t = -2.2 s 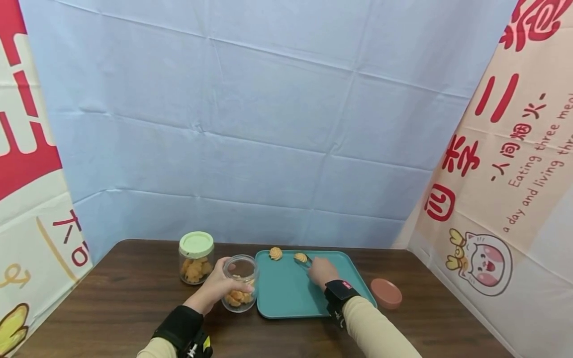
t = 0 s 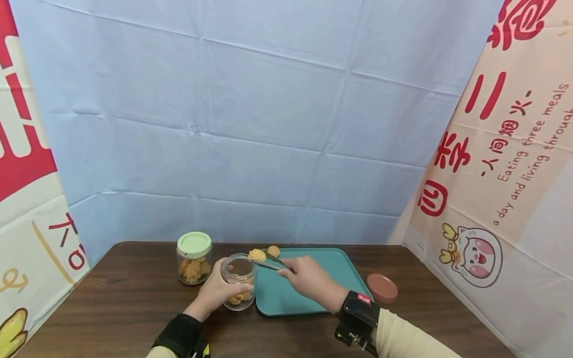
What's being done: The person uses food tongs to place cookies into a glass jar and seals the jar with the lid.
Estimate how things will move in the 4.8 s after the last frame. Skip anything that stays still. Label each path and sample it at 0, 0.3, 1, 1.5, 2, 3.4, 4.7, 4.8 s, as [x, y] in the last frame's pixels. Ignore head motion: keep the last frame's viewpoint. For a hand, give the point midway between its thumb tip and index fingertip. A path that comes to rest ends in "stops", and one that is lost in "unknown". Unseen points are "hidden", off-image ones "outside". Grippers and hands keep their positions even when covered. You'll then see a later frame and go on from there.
metal food tongs: [280, 266] [269, 267] [264, 270] [263, 271] [262, 269] [285, 263] [289, 262] [290, 261]
round golden cookie: [257, 256] [246, 259] [242, 261] [240, 264] hidden hidden hidden hidden
right hand: [284, 267] [274, 270] [269, 273] [268, 273] [269, 270] [287, 268] [294, 266] [294, 267]

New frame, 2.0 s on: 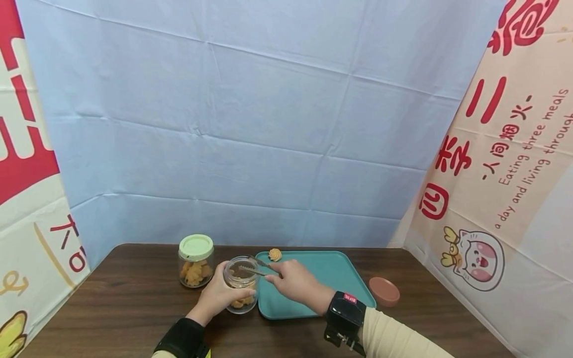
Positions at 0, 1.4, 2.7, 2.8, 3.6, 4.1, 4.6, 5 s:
metal food tongs: [265, 271] [287, 265] [291, 264] [292, 263] [291, 263] [291, 262] stops
right hand: [272, 273] [289, 270] [296, 269] stops

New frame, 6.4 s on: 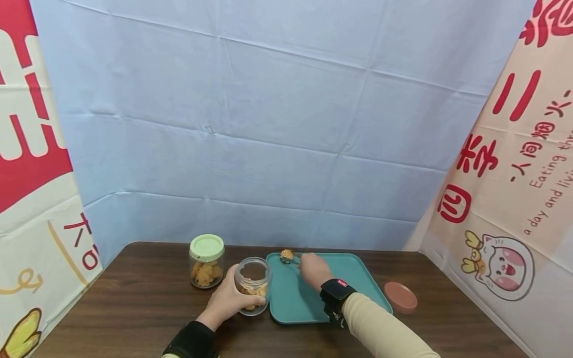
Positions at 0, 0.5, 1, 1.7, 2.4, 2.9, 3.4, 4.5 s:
metal food tongs: [298, 261] [308, 262] [313, 264] [317, 264] [320, 268] [308, 268] [294, 269] [287, 276]
round golden cookie: [287, 255] [294, 253] [295, 255] [297, 253] [297, 256] [283, 257] [268, 258] [249, 280]
right hand: [306, 271] [316, 273] [321, 275] [324, 275] [324, 273] [314, 271] [299, 273] [292, 279]

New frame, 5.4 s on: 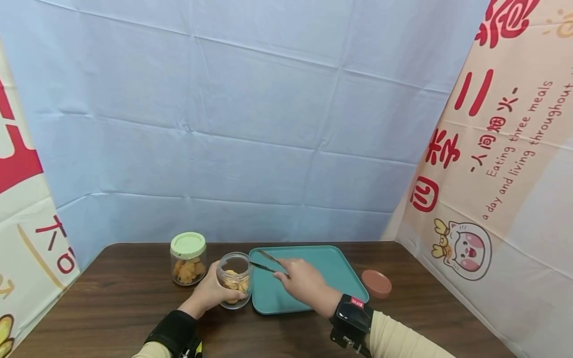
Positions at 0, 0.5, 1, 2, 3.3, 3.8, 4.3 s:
metal food tongs: [277, 266] [288, 267] [295, 267] [306, 269] [322, 272] [326, 273] [334, 273]
right hand: [282, 269] [291, 269] [299, 269] [310, 270] [326, 274] [331, 276] [339, 276]

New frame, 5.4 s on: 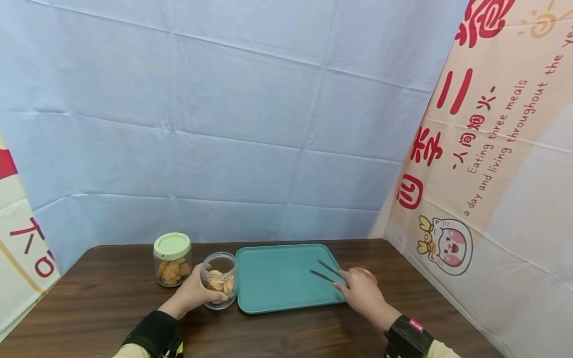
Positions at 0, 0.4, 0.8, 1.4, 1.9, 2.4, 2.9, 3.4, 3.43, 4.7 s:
metal food tongs: [336, 276] [339, 278] [342, 281] [347, 285] [351, 287] [353, 290] [356, 294] [358, 295] [358, 295] [365, 302]
right hand: [341, 279] [345, 279] [349, 282] [354, 287] [358, 289] [361, 294] [364, 302] [366, 305] [366, 305] [367, 282]

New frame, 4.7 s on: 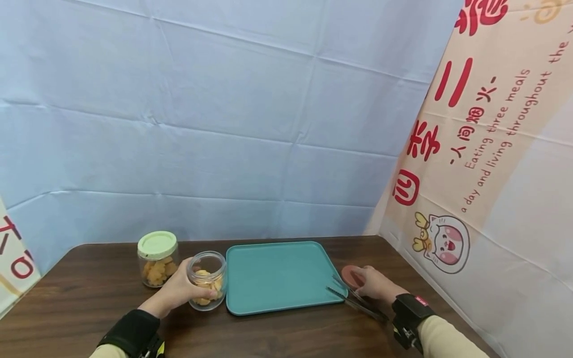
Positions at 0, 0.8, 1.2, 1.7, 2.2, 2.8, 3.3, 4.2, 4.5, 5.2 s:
pink round jar lid: [354, 275] [350, 275] [354, 271] [350, 271] [343, 268] [330, 267] [318, 266] [300, 268] [292, 269] [272, 270]
right hand: [360, 281] [353, 279] [356, 274] [353, 271] [344, 269] [332, 268] [322, 266] [302, 268] [294, 269] [274, 272]

